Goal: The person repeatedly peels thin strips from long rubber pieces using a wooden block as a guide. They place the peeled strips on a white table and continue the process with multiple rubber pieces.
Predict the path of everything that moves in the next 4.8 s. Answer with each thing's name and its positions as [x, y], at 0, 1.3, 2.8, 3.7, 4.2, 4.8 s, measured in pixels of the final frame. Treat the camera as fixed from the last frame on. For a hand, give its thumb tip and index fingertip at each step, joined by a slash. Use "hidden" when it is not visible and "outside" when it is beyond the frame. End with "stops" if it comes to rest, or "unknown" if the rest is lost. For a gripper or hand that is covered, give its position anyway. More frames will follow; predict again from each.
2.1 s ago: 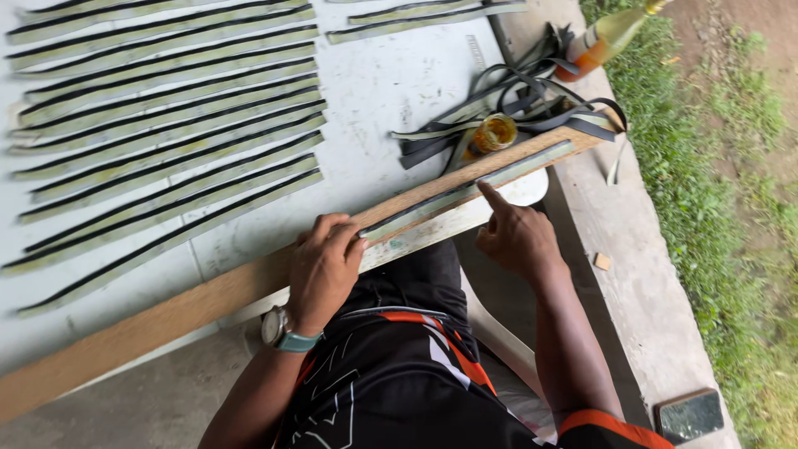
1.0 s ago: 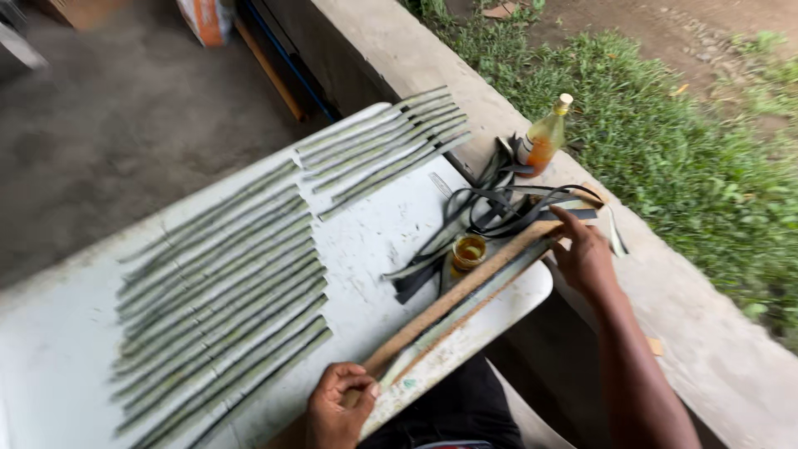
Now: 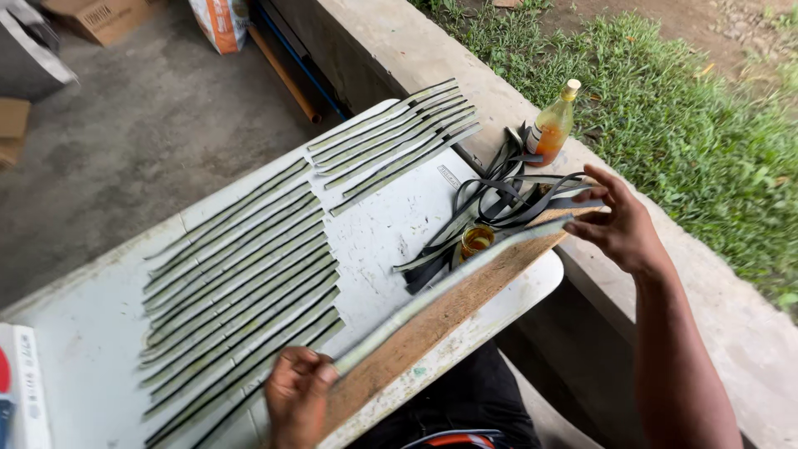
grey-green and black rubber strip: [443, 284] [413, 185] stops
grey-green and black rubber strip: hidden hidden hidden [493, 151] [532, 148] [471, 263]
tangled bunch of rubber strips: [493, 206] [493, 206] [493, 206] [493, 206] [524, 194] [496, 203]
left hand: [329, 370]/[315, 357] [335, 222]/[326, 213] [333, 226]/[334, 209] [423, 215]/[415, 198] [517, 149]/[516, 147] [449, 246]/[450, 242]
right hand: [570, 229]/[587, 171] [502, 131]/[508, 106] [484, 120]/[485, 80] [523, 153]/[520, 98] [558, 164]/[557, 121] [537, 232]/[532, 170]

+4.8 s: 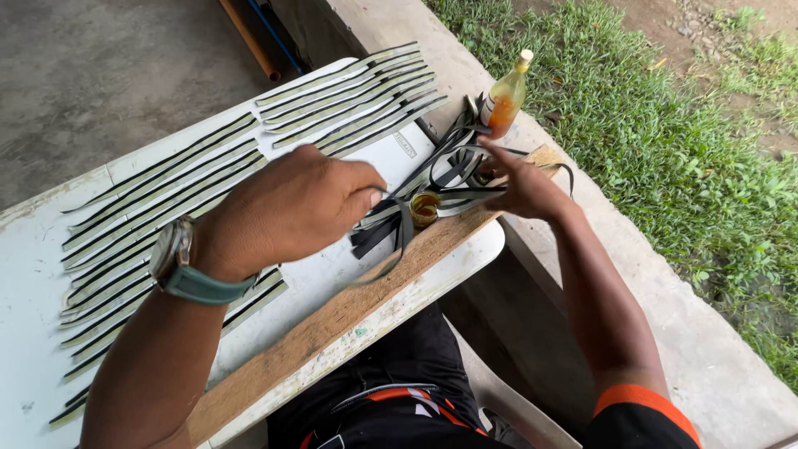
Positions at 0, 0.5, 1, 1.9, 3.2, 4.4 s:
grey-green and black rubber strip: [401, 215] [405, 281] [361, 290] [373, 297] [397, 278] [412, 267]
tangled bunch of rubber strips: [455, 172] [469, 167] [470, 160] [459, 163] stops
left hand: [378, 194]/[384, 194] [389, 288]/[352, 299] [344, 301]/[327, 320] [313, 326]/[302, 340] [332, 336]/[328, 336] [323, 345]/[324, 341]
right hand: [488, 201]/[487, 137] [522, 168]/[529, 97] [602, 129]/[625, 93] [464, 269]/[430, 237] [472, 221]/[445, 213] [507, 240]/[501, 189]

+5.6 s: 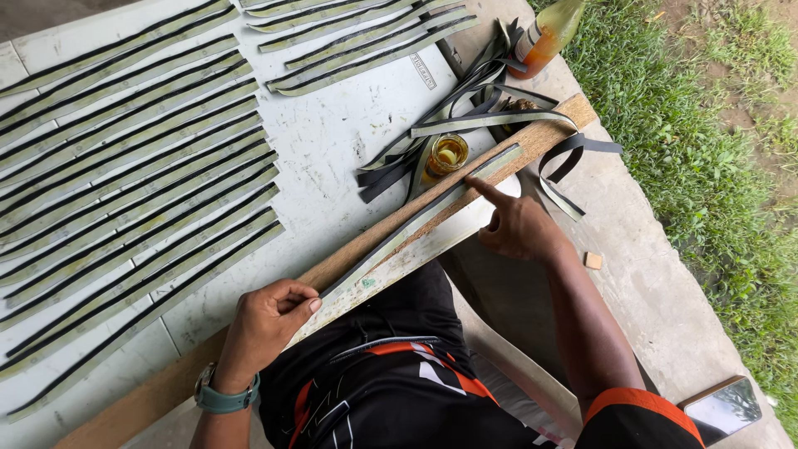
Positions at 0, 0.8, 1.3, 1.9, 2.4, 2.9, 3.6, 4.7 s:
grey-green and black rubber strip: [418, 221] [399, 220] [418, 212] [408, 218] [419, 217] [416, 216] [406, 223] [418, 215]
left hand: [315, 302]/[315, 296] [317, 289]/[314, 280] [315, 288]/[309, 277] [307, 282]/[303, 273] [320, 285]/[307, 276] [318, 284]/[306, 271] [317, 288]/[310, 284] [313, 291]/[315, 284]
right hand: [487, 232]/[469, 174] [482, 167]/[457, 154] [500, 262]/[475, 180] [517, 221]/[489, 159] [464, 268]/[444, 196] [428, 289]/[398, 217] [466, 162]/[462, 152] [374, 319]/[337, 257]

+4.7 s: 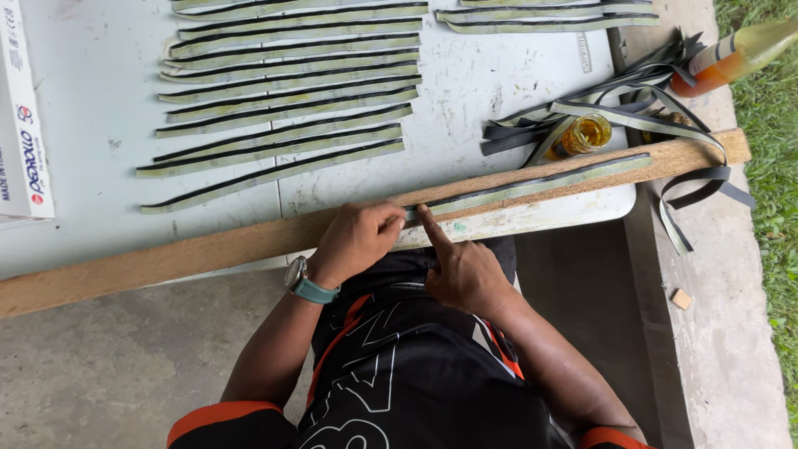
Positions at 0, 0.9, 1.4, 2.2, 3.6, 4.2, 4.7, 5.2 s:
grey-green and black rubber strip: [530, 186] [525, 186] [521, 186] [495, 191] [519, 70] [526, 58] stops
left hand: [400, 221]/[404, 216] [407, 217]/[401, 206] [400, 217]/[398, 212] [380, 217]/[378, 196] [427, 48]/[431, 27] [423, 44]/[426, 24] stops
right hand: [445, 269]/[434, 199] [491, 242]/[486, 189] [515, 235]/[516, 187] [634, 200]/[639, 163] [651, 50]/[658, 18] [660, 70]/[672, 10] [654, 82]/[679, 13] [672, 40]/[707, 15]

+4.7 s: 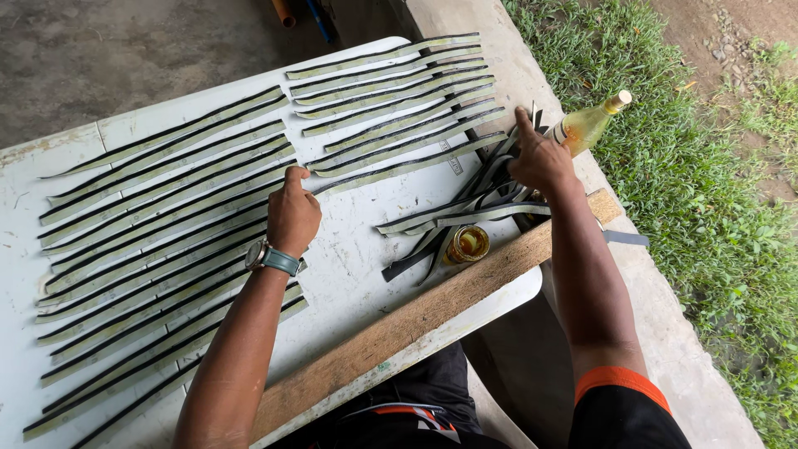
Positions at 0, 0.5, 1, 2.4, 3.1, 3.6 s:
grey-green and black rubber strip: [411, 165] [410, 166] [404, 169] [397, 188] stops
left hand: [308, 194]/[304, 175] [309, 195]/[304, 175] [304, 194]/[300, 170] [376, 373]/[445, 388] outside [409, 272]/[397, 217]
right hand: [526, 166]/[523, 106] [523, 137]/[545, 106] [495, 123]/[513, 101] [590, 181]/[599, 147] [573, 208]/[589, 169] [507, 226]/[485, 153]

